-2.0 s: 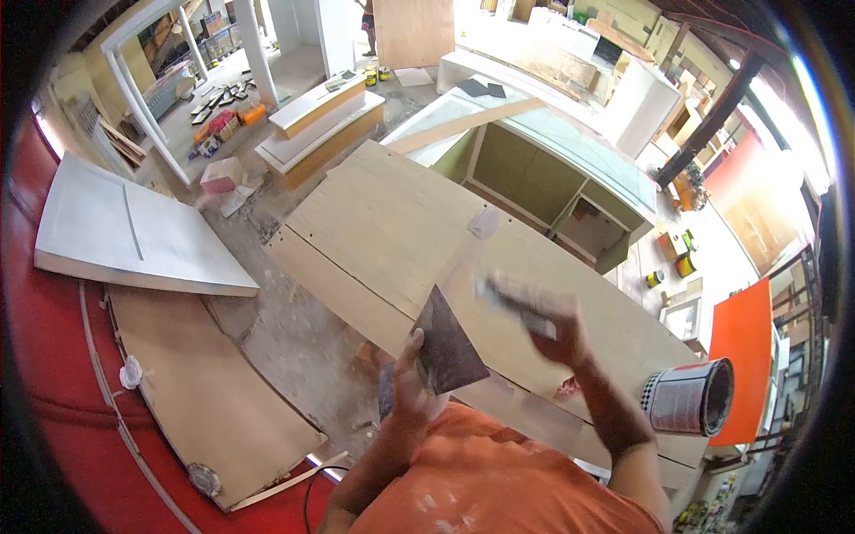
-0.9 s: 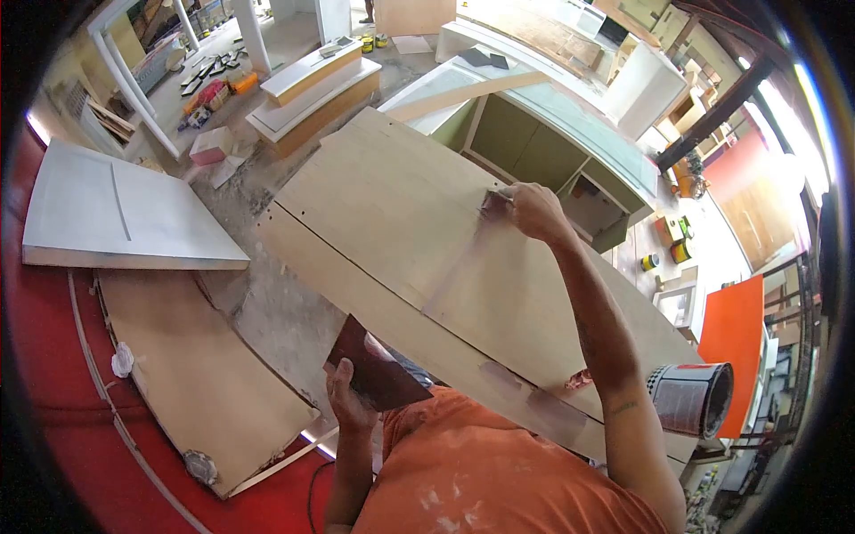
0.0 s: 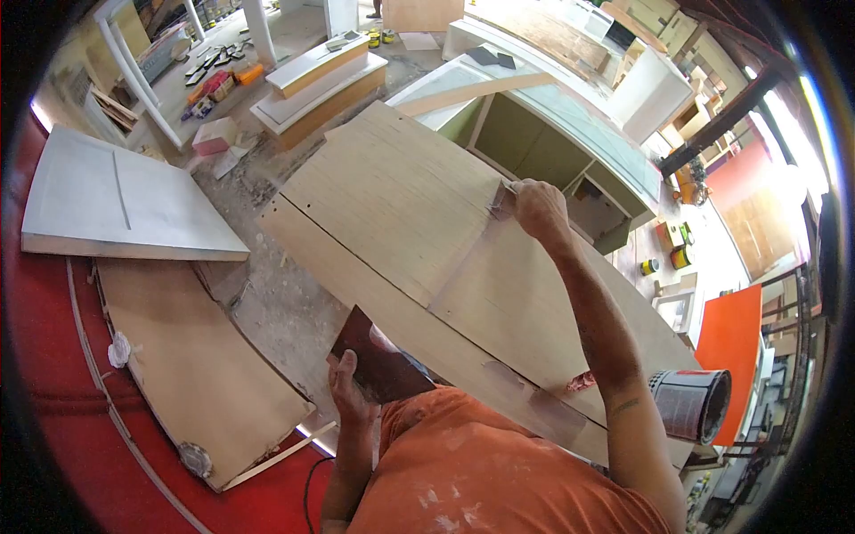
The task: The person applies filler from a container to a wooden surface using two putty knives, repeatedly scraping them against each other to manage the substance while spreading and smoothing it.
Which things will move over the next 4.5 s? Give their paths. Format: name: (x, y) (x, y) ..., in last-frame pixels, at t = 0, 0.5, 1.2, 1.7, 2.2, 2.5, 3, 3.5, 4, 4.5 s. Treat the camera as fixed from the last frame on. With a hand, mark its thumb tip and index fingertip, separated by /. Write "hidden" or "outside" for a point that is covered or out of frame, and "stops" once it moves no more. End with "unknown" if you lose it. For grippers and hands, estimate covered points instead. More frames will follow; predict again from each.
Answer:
wide metal putty knife: (378, 360) (404, 347) (462, 338) (459, 324) (415, 341) (409, 333) (411, 323) (413, 330) (489, 376) (487, 397)
smaller metal putty knife: (504, 199) (493, 213) (498, 370) (568, 351) (582, 297) (542, 210) (527, 216) (528, 205) (520, 423) (617, 375)
left hand: (349, 354)/(343, 329) (375, 336)/(376, 312) (447, 339)/(478, 327) (450, 351)/(441, 312) (429, 348)/(428, 323) (405, 356)/(396, 331) (404, 347)/(399, 320) (405, 350)/(405, 323) (475, 376)/(507, 368) (450, 406)/(460, 382)
right hand: (519, 196)/(515, 193) (512, 228)/(498, 215) (494, 405)/(489, 386) (600, 347)/(572, 337) (596, 306)/(579, 298) (548, 218)/(548, 216) (535, 229)/(537, 225) (542, 214)/(540, 212) (523, 451)/(522, 440) (630, 384)/(622, 377)

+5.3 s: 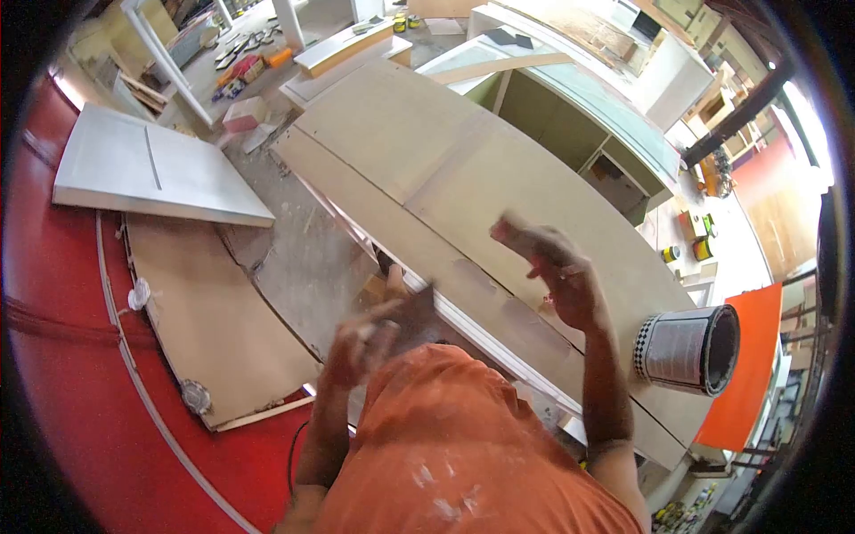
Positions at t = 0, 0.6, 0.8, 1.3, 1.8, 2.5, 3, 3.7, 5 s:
wide metal putty knife: (407, 320) (380, 324) (380, 322) (396, 314) (446, 304) (344, 300) (364, 299) (395, 298) (331, 280)
smaller metal putty knife: (518, 240) (464, 279) (481, 290) (520, 313) (490, 332) (466, 279) (503, 305) (550, 318) (494, 271)
left hand: (393, 326)/(396, 305) (356, 319)/(369, 323) (357, 316)/(371, 318) (369, 302)/(380, 300) (419, 288)/(441, 276) (308, 293)/(314, 270) unknown
right hand: (530, 261)/(521, 235) (490, 296)/(463, 278) (507, 309)/(476, 290) (540, 334)/(513, 313) (476, 366)/(480, 334) (482, 296)/(462, 285) (520, 327)/(496, 313) (568, 337)/(545, 323) (506, 275)/(486, 257)

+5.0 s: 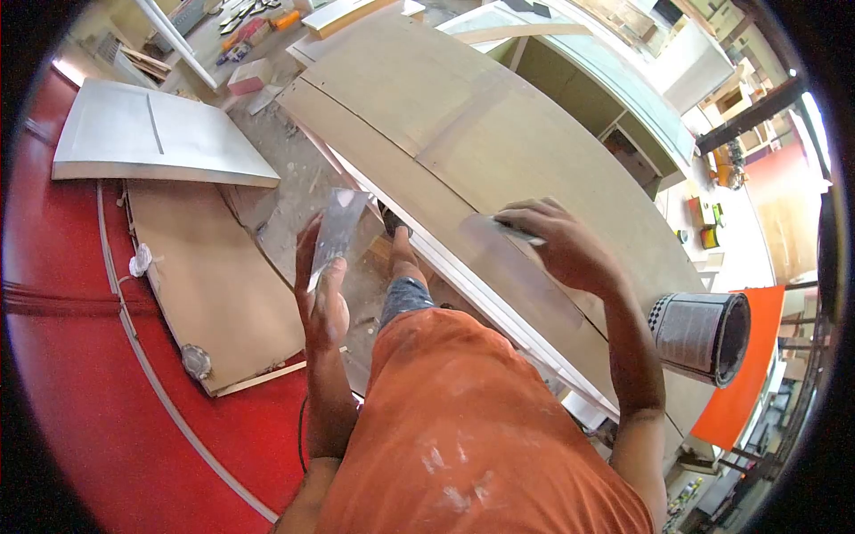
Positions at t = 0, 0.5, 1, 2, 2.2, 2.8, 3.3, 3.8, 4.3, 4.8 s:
wide metal putty knife: (337, 234) (357, 249) (381, 239) (432, 251) (462, 272) (336, 237) (348, 251) (378, 242) (404, 240) (465, 258)
smaller metal putty knife: (514, 231) (482, 232) (529, 271) (590, 338) (578, 282) (459, 222) (501, 258) (553, 294) (581, 320) (606, 308)
left hand: (334, 262)/(322, 219) (356, 279)/(332, 237) (373, 268)/(361, 228) (397, 243)/(412, 226) (427, 244)/(454, 233) (288, 228)/(308, 191) (312, 237)/(327, 217) (344, 225)/(360, 209) (377, 219)/(393, 202) (435, 230)/(461, 227)
right hand: (527, 236)/(506, 215) (502, 244)/(479, 229) (554, 287)/(527, 268) (597, 347)/(585, 324) (576, 313)/(580, 271) (491, 219)/(459, 210) (522, 270)/(493, 263) (570, 315)/(545, 300) (591, 344)/(575, 325) (608, 336)/(599, 314)

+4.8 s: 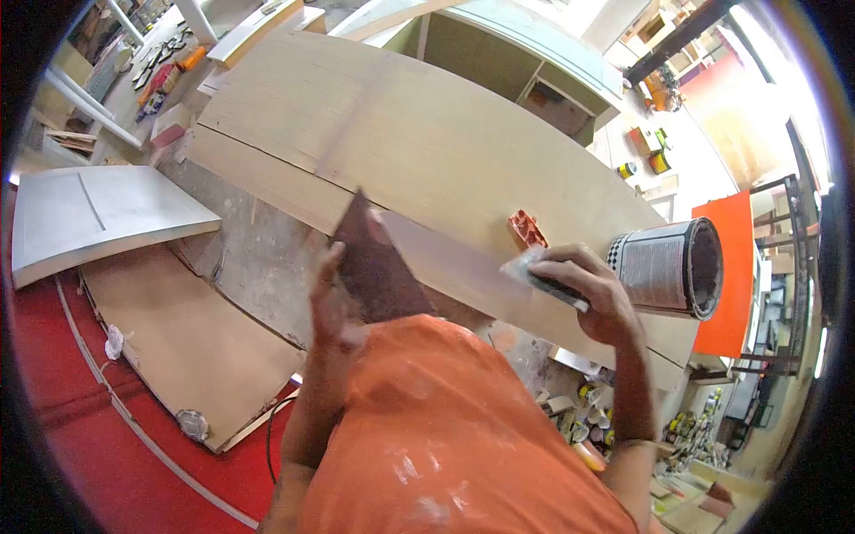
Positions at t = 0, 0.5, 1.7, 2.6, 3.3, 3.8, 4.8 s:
wide metal putty knife: (375, 264) (323, 337) (351, 291) (438, 293) (443, 245) (464, 292) (475, 296)
smaller metal putty knife: (541, 276) (401, 205) (530, 273) (469, 259) (498, 272) (606, 305) (590, 311)
left hand: (336, 246)/(363, 234) (261, 340)/(294, 281) (320, 273)/(333, 254) (386, 262)/(408, 235) (435, 256)/(437, 245) (453, 295)/(453, 278) (464, 273)/(462, 282)
right hand: (552, 305)/(534, 285) (440, 227)/(399, 201) (548, 286)/(524, 279) (449, 262)/(459, 221) (508, 270)/(497, 265) (610, 315)/(613, 295) (600, 325)/(596, 305)

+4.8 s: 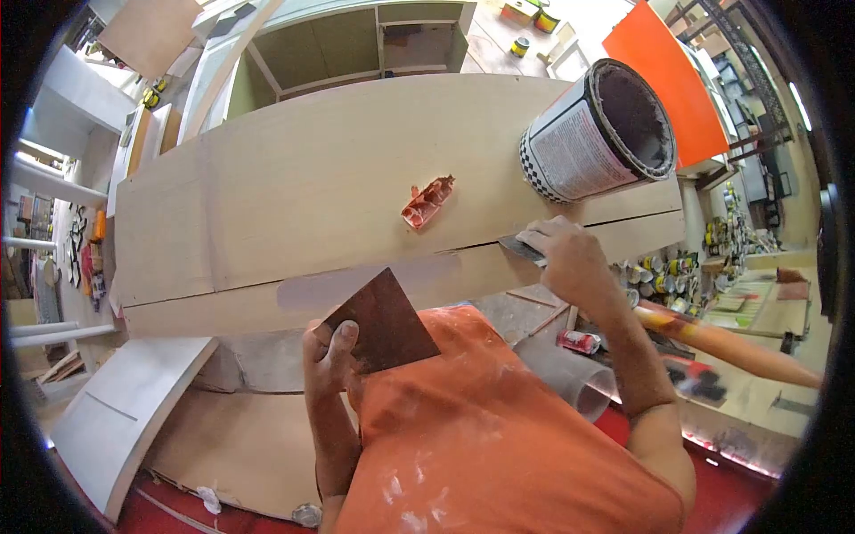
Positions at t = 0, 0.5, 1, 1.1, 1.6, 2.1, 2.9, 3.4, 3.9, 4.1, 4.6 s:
wide metal putty knife: (381, 327) (361, 325) (319, 329) (324, 323) (354, 324) (346, 355) (211, 362) (222, 379) (209, 394) (213, 386) (216, 369)
smaller metal putty knife: (526, 247) (404, 354) (505, 217) (539, 225) (551, 223) (377, 299) (281, 295) (158, 298) (114, 198) (120, 186) (116, 184)
left hand: (350, 319)/(365, 318) (321, 313)/(358, 299) (281, 329)/(292, 301) (292, 318)/(301, 290) (317, 316)/(328, 293) (303, 353)/(323, 307) (198, 389)/(208, 361) (219, 393)/(217, 368) (200, 406)/(220, 409) (202, 404)/(220, 395) (204, 388)/(221, 379)
right hand: (546, 255)/(529, 236) (399, 390)/(403, 377) (524, 227)/(516, 204) (547, 236)/(544, 221) (556, 230)/(556, 217) (367, 306)/(340, 287) (292, 294)/(283, 269) (149, 300)/(158, 270) (116, 198)/(114, 200) (122, 181)/(121, 186) (120, 176)/(117, 188)

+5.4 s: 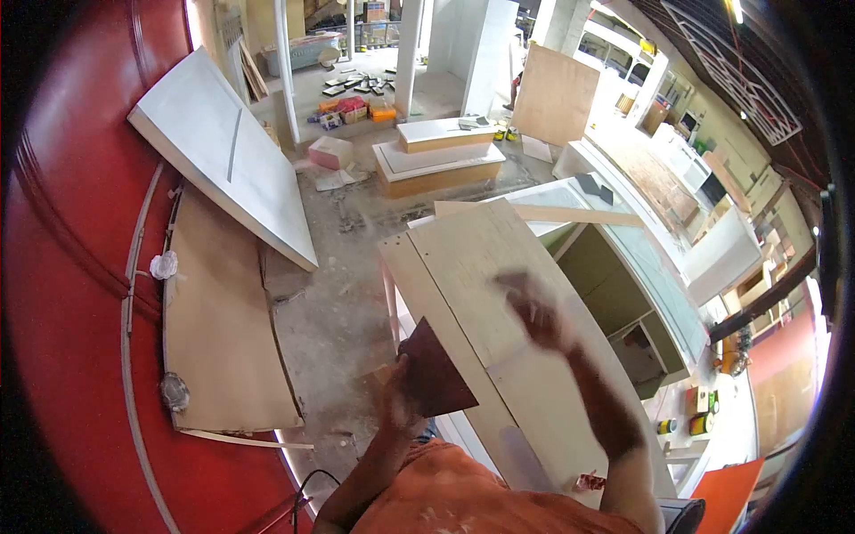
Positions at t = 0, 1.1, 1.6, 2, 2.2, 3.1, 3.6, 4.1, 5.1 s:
wide metal putty knife: (434, 372) (417, 395) (373, 390) (383, 390) (392, 383) (432, 409) (406, 401) (455, 408) (398, 413)
smaller metal putty knife: (514, 283) (446, 253) (427, 263) (433, 252) (437, 257) (462, 261) (458, 261) (490, 359) (476, 342)
left hand: (401, 359)/(425, 342) (400, 398)/(402, 383) (354, 388)/(368, 394) (359, 382)/(373, 391) (363, 381)/(377, 395) (408, 401)/(419, 381) (383, 391)/(389, 374) (427, 388)/(440, 371) (378, 409)/(378, 416)
right hand: (507, 309)/(495, 286) (453, 263)/(446, 253) (449, 274)/(431, 262) (450, 252)/(430, 252) (456, 255)/(437, 258) (461, 270)/(457, 262) (460, 269)/(459, 268) (500, 378)/(486, 360) (497, 349)/(470, 348)

